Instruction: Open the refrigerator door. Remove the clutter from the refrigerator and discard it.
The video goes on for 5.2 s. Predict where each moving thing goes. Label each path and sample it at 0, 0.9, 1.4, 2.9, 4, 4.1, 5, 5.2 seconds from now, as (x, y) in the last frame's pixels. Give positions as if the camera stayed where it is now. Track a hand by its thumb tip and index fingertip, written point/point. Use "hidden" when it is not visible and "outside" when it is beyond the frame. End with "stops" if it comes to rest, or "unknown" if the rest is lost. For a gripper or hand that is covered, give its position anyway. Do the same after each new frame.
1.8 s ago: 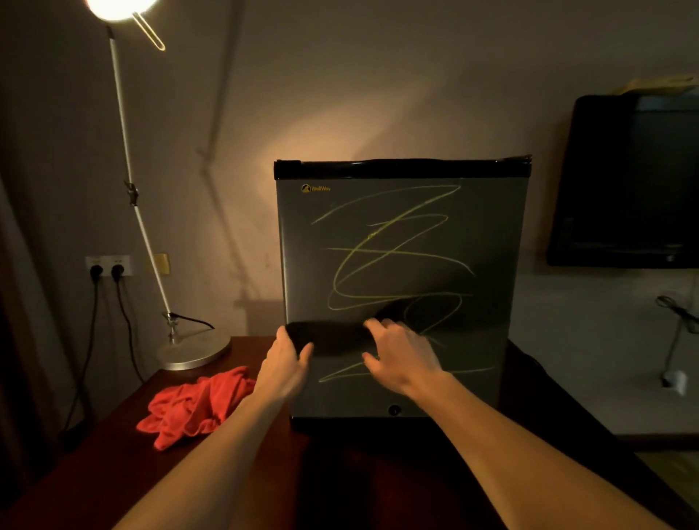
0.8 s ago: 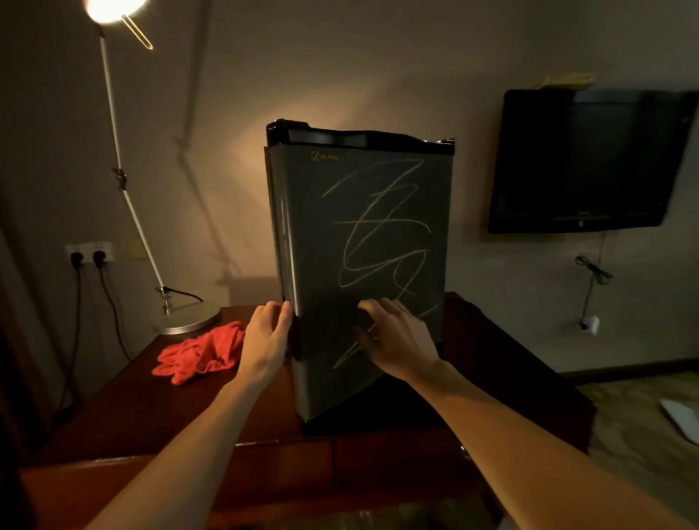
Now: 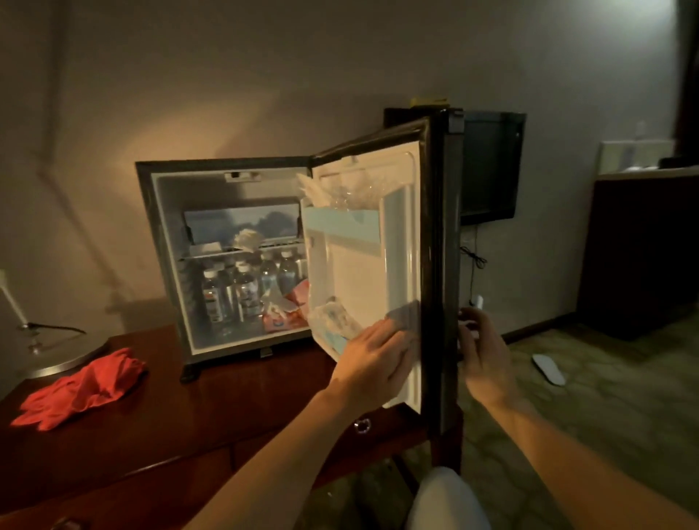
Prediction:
mini fridge door: (377, 262) (397, 247) (407, 245) stops
pink snack bag: (288, 309) (288, 309) (288, 309) (288, 309) (287, 318) (282, 324) (387, 357) (462, 384)
white tissue: (275, 298) (275, 298) (275, 298) (275, 298) (261, 330) (256, 336) (345, 352) (416, 372)
left hand: (412, 345)/(411, 343) (452, 367)/(470, 324) (401, 343)/(400, 309) (266, 338)/(268, 310) (257, 321)/(251, 323) (249, 325)/(245, 321) (352, 331)/(333, 351) (419, 353)/(412, 363)
right hand: (461, 325)/(458, 314) (459, 364)/(473, 318) (439, 341)/(446, 304) (283, 329)/(283, 303) (301, 324)/(295, 318) (297, 322)/(293, 310) (395, 339)/(402, 337) (464, 359)/(477, 363)

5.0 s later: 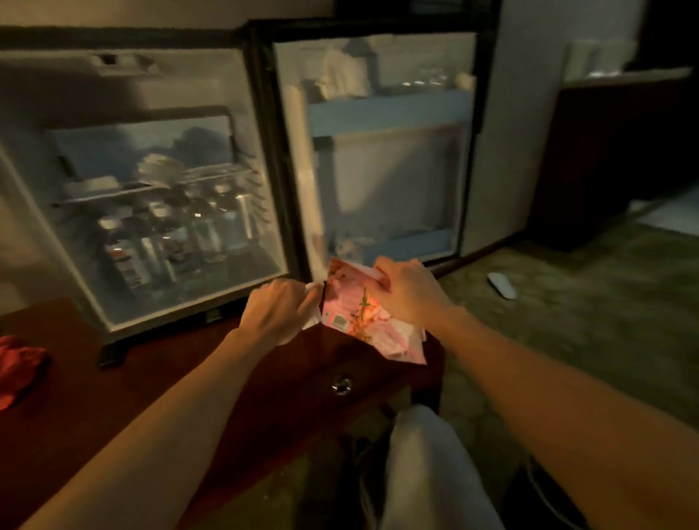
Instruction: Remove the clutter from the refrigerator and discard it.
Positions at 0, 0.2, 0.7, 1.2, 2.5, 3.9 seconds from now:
pink snack bag: (369, 311) (460, 333) (601, 415) (604, 463) (578, 489) (578, 489)
white tissue: (312, 308) (400, 321) (529, 393) (561, 442) hidden hidden
left hand: (320, 283)/(297, 310) (404, 299)/(396, 311) (533, 378)/(529, 376) (570, 437)/(560, 427) (525, 408)/(518, 389) (190, 268)/(176, 265)
right hand: (374, 286)/(384, 283) (460, 301)/(476, 305) (599, 382)/(603, 379) (637, 453)/(637, 456) (547, 403)/(549, 394) (230, 252)/(226, 228)

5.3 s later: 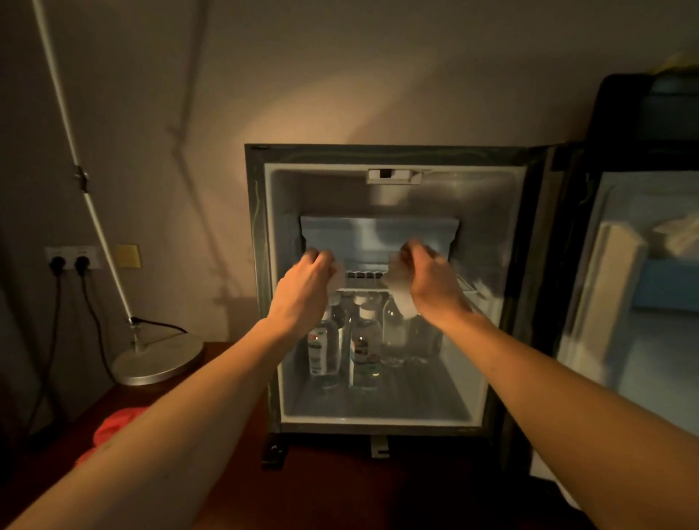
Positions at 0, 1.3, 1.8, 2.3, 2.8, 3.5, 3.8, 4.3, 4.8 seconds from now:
small flat white packet: (335, 275) outside outside outside hidden hidden hidden hidden hidden
crumpled white tissue ball: (400, 286) outside hidden outside outside stops
crumpled white paper: (632, 457) (632, 457) (632, 457) (632, 457) (632, 457) (632, 457) (634, 448) (638, 434) (641, 419)
left hand: (329, 271)/(328, 265) outside outside outside outside outside outside (649, 464)/(658, 453) (694, 447)/(666, 444)
right hand: (411, 261)/(403, 256) outside unknown

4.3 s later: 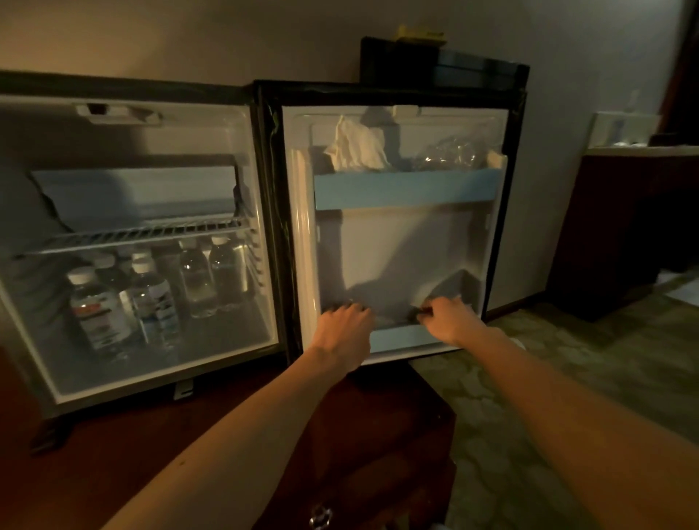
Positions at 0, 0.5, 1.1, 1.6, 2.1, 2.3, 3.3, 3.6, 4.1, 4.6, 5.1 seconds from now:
crumpled white paper: (351, 305) (349, 295) (434, 367) (566, 500) outside outside outside stops
small pale wrapper: (424, 314) (426, 305) (479, 363) (596, 490) outside outside hidden hidden hidden hidden hidden
left hand: (358, 324)/(367, 316) (376, 303)/(368, 308) (422, 338)/(416, 332) (572, 472)/(562, 478) outside outside outside/(573, 507) (536, 477)/(513, 452) (391, 367)/(382, 355) (365, 234)/(361, 201) (365, 160)/(350, 124)
right hand: (417, 313)/(421, 311) (436, 295)/(434, 303) (488, 349)/(491, 366) (619, 502)/(612, 493) outside outside outside/(610, 520) (543, 465)/(547, 440) (415, 340)/(418, 320) (420, 193)/(422, 179) (452, 163)/(450, 142)

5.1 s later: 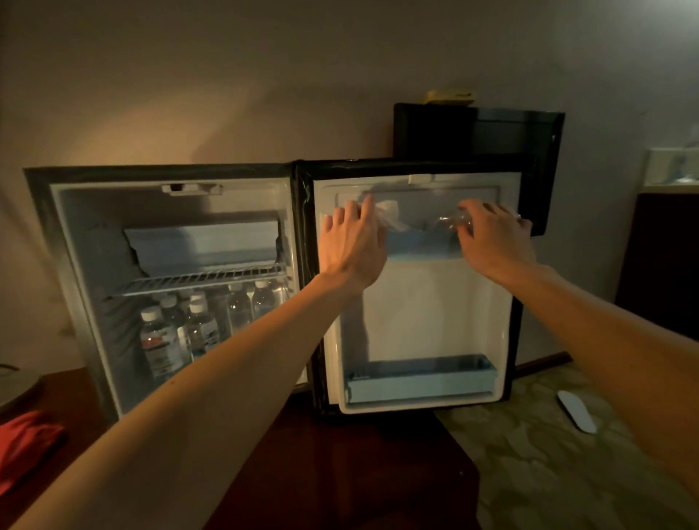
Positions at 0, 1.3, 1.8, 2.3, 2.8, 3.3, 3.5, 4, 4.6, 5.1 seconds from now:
large crumpled white tissue: (386, 215) (356, 272) (363, 349) (422, 424) (480, 499) outside outside outside outside outside
clear plastic wrapper: (459, 220) (419, 224) (427, 290) (474, 450) outside outside outside outside outside outside
left hand: (382, 225)/(369, 195) (356, 247)/(350, 249) (369, 309)/(363, 312) (417, 401)/(418, 389) (473, 491)/(479, 476) outside outside outside outside outside
right hand: (464, 224)/(463, 205) (431, 240)/(439, 229) (435, 295)/(427, 264) (456, 397)/(464, 402) (510, 491)/(516, 494) outside outside outside outside outside

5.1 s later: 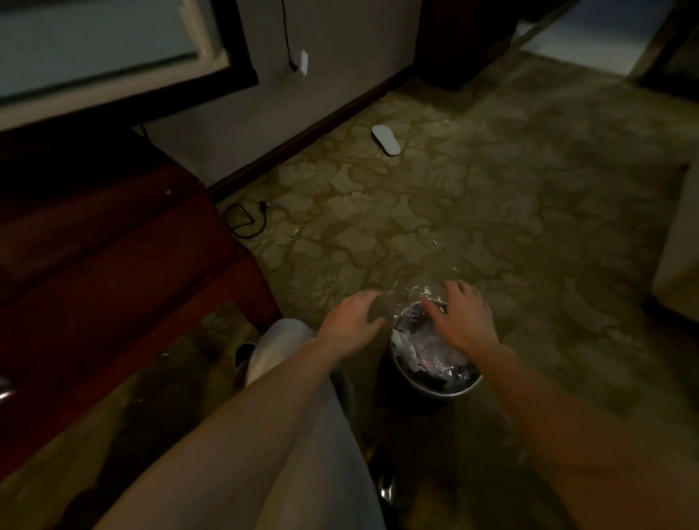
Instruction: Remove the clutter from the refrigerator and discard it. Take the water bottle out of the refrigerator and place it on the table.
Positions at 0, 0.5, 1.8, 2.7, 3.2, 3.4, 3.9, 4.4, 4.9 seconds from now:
left hand: (384, 316)/(383, 291) (326, 279)/(329, 261) unknown
right hand: (425, 297)/(444, 279) (359, 260)/(362, 246) unknown

